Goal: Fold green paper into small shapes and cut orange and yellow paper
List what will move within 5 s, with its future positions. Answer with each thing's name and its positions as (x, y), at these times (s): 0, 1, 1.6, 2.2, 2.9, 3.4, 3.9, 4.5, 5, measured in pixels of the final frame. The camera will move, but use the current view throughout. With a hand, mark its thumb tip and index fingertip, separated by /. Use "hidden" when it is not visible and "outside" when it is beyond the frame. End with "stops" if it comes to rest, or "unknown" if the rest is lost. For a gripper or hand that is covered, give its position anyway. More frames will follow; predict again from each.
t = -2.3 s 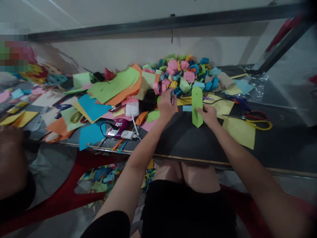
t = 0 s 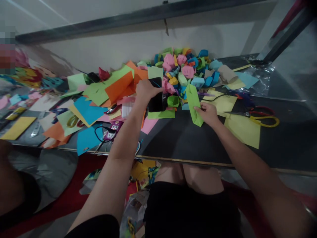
black smartphone: (156, 95) (162, 104) (163, 105) (163, 102) stops
left hand: (161, 90)/(147, 84) (168, 96)/(158, 95) (170, 96)/(161, 94) (154, 95)/(160, 92) (195, 105)/(191, 109) (192, 105)/(187, 110) (192, 106)/(188, 111) (191, 105)/(189, 109) (193, 107)/(190, 114)
right hand: (194, 108)/(194, 109) (196, 104)/(196, 106) (195, 105)/(195, 107) (195, 106)/(195, 107) (194, 105)/(195, 107) (192, 108)/(197, 110) (196, 103)/(201, 111) (195, 106)/(198, 107) (192, 110)/(197, 107)

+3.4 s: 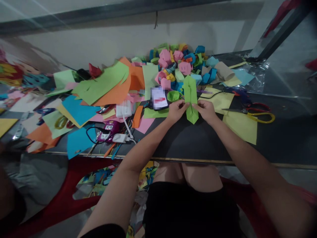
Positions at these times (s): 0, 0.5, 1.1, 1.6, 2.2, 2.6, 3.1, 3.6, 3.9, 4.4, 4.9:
folded green paper: (191, 99) (191, 101) (190, 99) (191, 101) (196, 107) (198, 108) (201, 107) (197, 102) (192, 107) (188, 105) (187, 108)
left hand: (190, 102)/(185, 108) (190, 103)/(186, 108) (189, 102)/(187, 106) (191, 104)/(188, 111) (194, 110)/(190, 115) (195, 114)/(191, 118) (191, 114)/(187, 118) (187, 109)/(185, 110) (190, 111)/(186, 110) (186, 104)/(187, 108) (188, 107)/(183, 117)
right hand: (190, 105)/(195, 107) (194, 99)/(199, 108) (193, 102)/(196, 104) (190, 107)/(195, 104) (195, 102)/(199, 110) (202, 97)/(202, 110) (214, 92)/(209, 108) (227, 88)/(218, 94) (202, 99)/(203, 101) (194, 111)/(187, 106) (193, 112)/(187, 111)

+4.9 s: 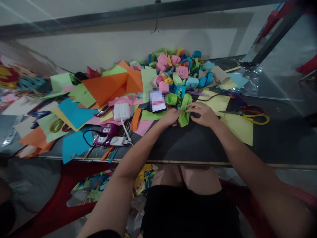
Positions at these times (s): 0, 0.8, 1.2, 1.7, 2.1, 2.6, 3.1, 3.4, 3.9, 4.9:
folded green paper: (185, 110) (189, 118) (189, 122) (187, 125) (187, 126) (188, 120) (187, 124) (190, 131) (192, 134) (190, 128)
left hand: (186, 109)/(182, 119) (179, 109)/(183, 109) (181, 116)/(186, 116) (180, 124)/(181, 123) (182, 131)/(183, 127) (184, 129)/(181, 125) (181, 135)/(182, 136) (185, 142)/(185, 138) (186, 145)/(185, 136) (185, 140)/(183, 135)
right hand: (191, 115)/(185, 114) (197, 118)/(193, 121) (196, 120)/(191, 124) (193, 125)/(191, 128) (193, 129)/(191, 129) (191, 128)/(191, 129) (196, 135)/(192, 134) (197, 142)/(192, 135) (195, 145)/(192, 132) (190, 141)/(195, 137)

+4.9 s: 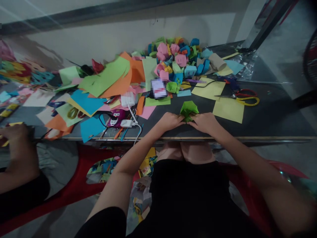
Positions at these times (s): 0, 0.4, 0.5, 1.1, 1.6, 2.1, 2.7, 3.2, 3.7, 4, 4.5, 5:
folded green paper: (188, 111) (189, 102) (189, 101) (188, 99) (189, 100) (188, 97) (187, 96) (187, 96) (186, 95) (186, 96) stops
left hand: (184, 122)/(182, 118) (184, 112)/(183, 110) (183, 110)/(182, 106) (185, 104)/(184, 105) (186, 108)/(185, 109) (188, 107)/(186, 109) (184, 101)/(184, 101) (185, 103)/(185, 100) (188, 105)/(186, 107) (188, 105)/(187, 109) (188, 105)/(187, 108) (185, 106)/(187, 106)
right hand: (188, 122)/(193, 119) (191, 116)/(190, 107) (192, 114)/(189, 108) (191, 111)/(189, 110) (192, 108)/(190, 108) (189, 105)/(189, 108) (189, 103)/(187, 100) (196, 94)/(194, 86) (188, 105)/(188, 107) (188, 105)/(188, 108) (188, 105)/(190, 106) (201, 89)/(202, 87)

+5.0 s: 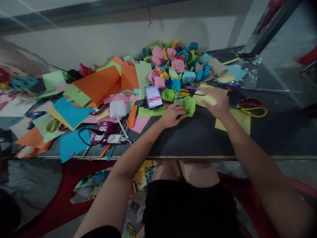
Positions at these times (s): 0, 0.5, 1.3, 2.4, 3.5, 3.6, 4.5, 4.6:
folded green paper: (188, 106) (193, 118) (186, 122) (186, 111) stops
dark blue hot glue gun: (236, 93) (236, 93) (236, 93) hidden (192, 100) stops
left hand: (184, 117)/(186, 116) (181, 113)/(184, 105) (179, 110)/(181, 108) (172, 106)/(173, 106) stops
right hand: (202, 99)/(202, 96) (213, 95)/(211, 89) (203, 102)/(199, 103) unknown

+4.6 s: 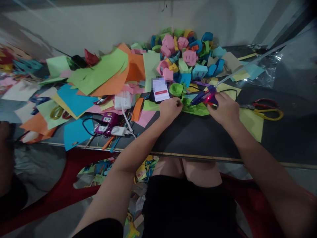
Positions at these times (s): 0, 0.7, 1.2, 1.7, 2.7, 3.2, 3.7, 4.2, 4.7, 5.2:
folded green paper: (194, 107) (194, 113) (196, 117) (196, 117) (196, 117) (196, 117) (196, 117) (196, 117) (196, 118) (193, 118)
dark blue hot glue gun: (206, 96) (236, 83) (229, 93) stops
left hand: (178, 104)/(179, 102) (183, 103)/(187, 101) (186, 110)/(188, 110) (185, 114)/(188, 114) (186, 113)/(189, 113) (186, 114)/(189, 114) (187, 115)/(189, 114) (186, 114)/(189, 114) (186, 115)/(188, 115) (182, 104)/(190, 99)
right hand: (209, 104)/(210, 95) (228, 88)/(237, 77) (205, 110)/(197, 109) (202, 113)/(192, 112) (201, 113)/(191, 110) (201, 113)/(193, 111) (201, 113)/(192, 109) (202, 112)/(195, 113) (202, 113)/(193, 111) (208, 104)/(201, 92)

